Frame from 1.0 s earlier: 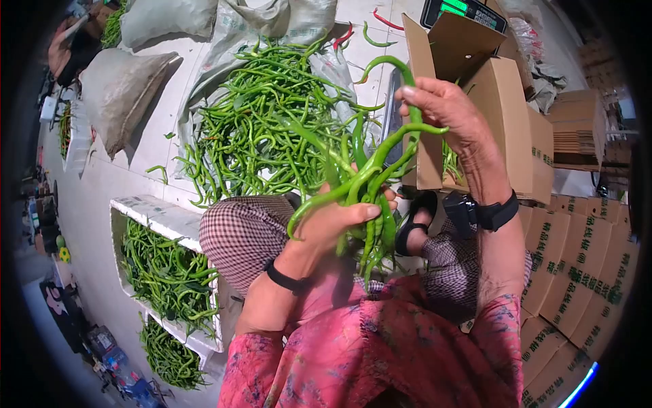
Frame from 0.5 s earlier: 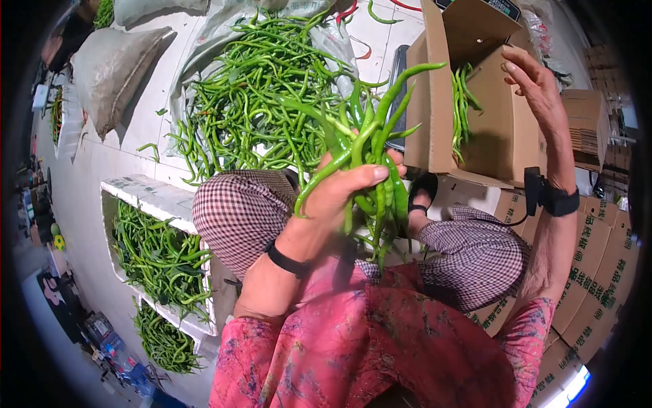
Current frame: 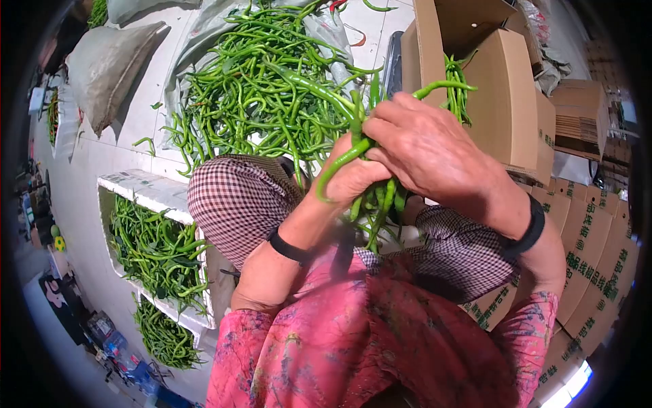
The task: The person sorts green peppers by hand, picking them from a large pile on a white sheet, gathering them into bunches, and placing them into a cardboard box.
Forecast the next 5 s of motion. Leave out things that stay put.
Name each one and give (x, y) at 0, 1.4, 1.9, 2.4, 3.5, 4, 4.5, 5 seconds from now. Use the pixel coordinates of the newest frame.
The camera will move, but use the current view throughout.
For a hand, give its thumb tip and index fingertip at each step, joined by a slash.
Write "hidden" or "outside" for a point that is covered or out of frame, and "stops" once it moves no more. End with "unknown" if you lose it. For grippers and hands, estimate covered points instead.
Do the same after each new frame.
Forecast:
bunch of green peppers: (365, 148) (362, 150) (358, 147) (355, 146) (338, 153) (337, 159) (336, 164) (339, 159)
long green pepper: hidden (384, 135) (403, 105) (467, 75) hidden hidden hidden hidden
pair of long green peppers: hidden hidden hidden hidden (383, 138) (410, 117) (482, 83) hidden
left hand: (396, 166)/(400, 144) (377, 132)/(370, 119) (374, 137)/(365, 111) (359, 131)/(354, 107) (344, 136)/(340, 98) (342, 134)/(347, 103) (330, 130)/(337, 96) (331, 122)/(338, 99)
right hand: (385, 154)/(382, 137) (394, 156)/(403, 147) (413, 131)/(396, 117) (482, 111)/(455, 92) (367, 177)/(371, 155) (410, 121)/(393, 126) (500, 82)/(494, 77) (392, 189)/(390, 191)

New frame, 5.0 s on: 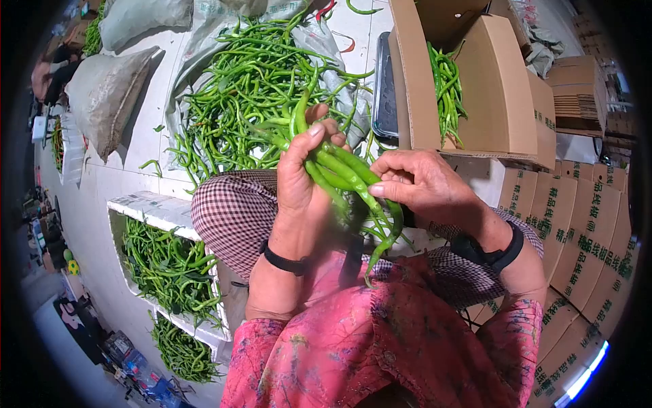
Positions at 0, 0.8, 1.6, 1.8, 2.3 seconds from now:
bunch of green peppers: (328, 165) (309, 156) (327, 145) stops
pair of light green peppers: hidden hidden (362, 137) (377, 127) (387, 142)
left hand: (315, 130)/(322, 107) (301, 126)/(302, 104) (330, 121)/(359, 108) (344, 127)/(351, 105) (345, 129)/(356, 114)
right hand: (381, 190)/(380, 192) (413, 201)/(413, 200) (348, 168)/(357, 151) (373, 145)/(362, 135) (365, 157)/(353, 135)

